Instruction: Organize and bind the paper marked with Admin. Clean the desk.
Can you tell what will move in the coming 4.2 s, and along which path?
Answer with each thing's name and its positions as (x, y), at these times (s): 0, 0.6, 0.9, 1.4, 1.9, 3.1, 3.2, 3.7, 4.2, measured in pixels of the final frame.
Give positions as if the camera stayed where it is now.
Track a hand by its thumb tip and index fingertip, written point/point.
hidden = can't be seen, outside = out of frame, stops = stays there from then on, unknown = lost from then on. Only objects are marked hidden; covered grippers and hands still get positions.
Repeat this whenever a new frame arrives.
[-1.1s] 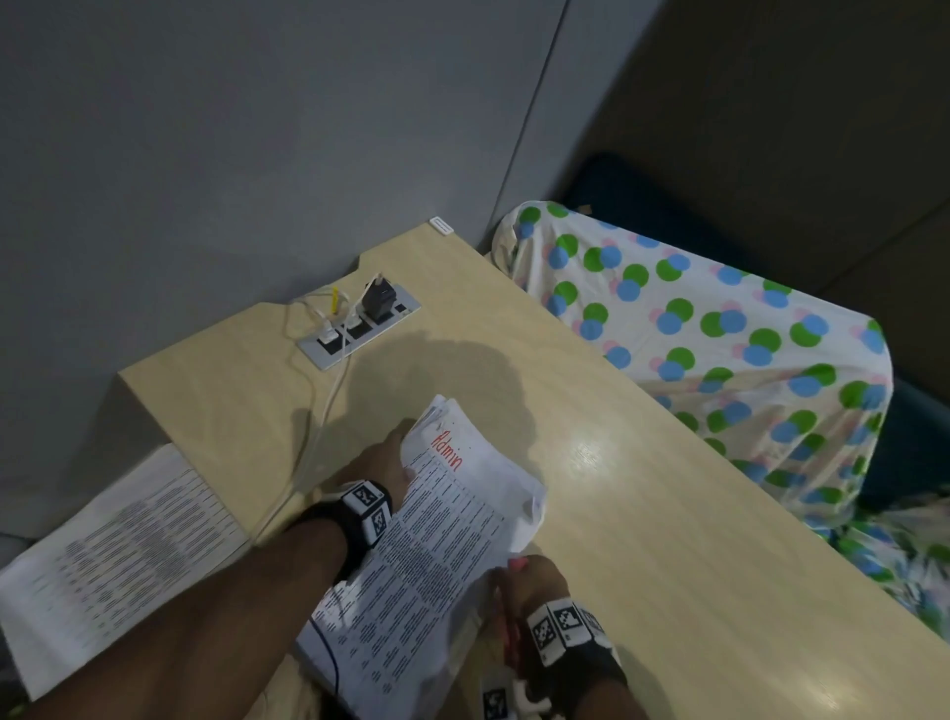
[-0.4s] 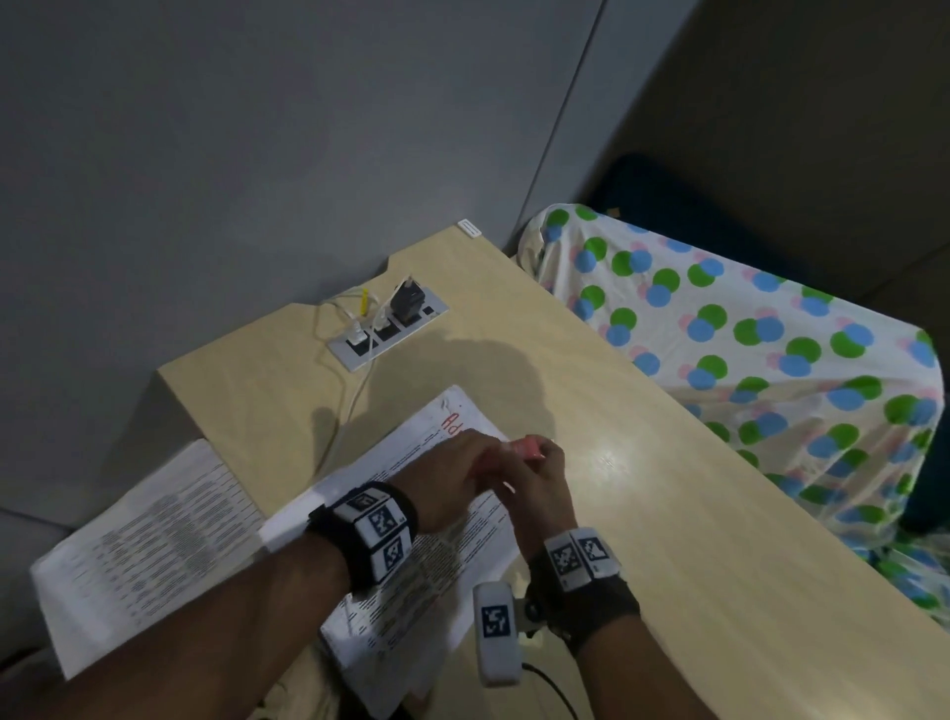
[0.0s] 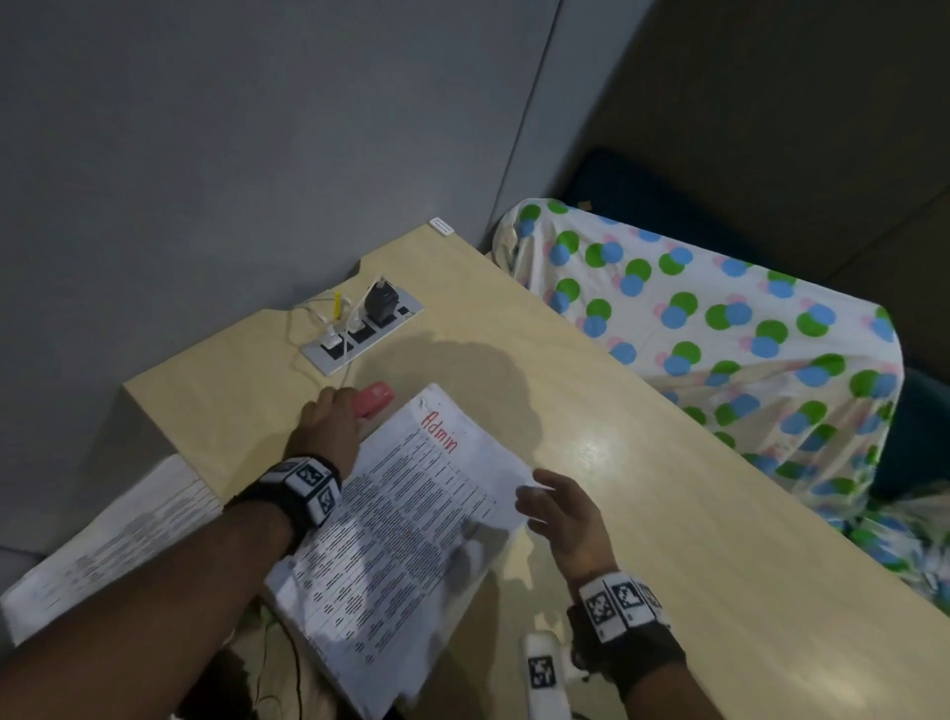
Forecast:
red stapler: (361, 404) (349, 435) stops
left hand: (355, 425)/(352, 406) (463, 495)/(471, 469) outside/(556, 717) outside outside outside outside outside/(528, 708) outside
right hand: (533, 492)/(531, 478) (688, 678)/(679, 668) outside outside/(706, 683) outside/(561, 671) outside outside outside outside

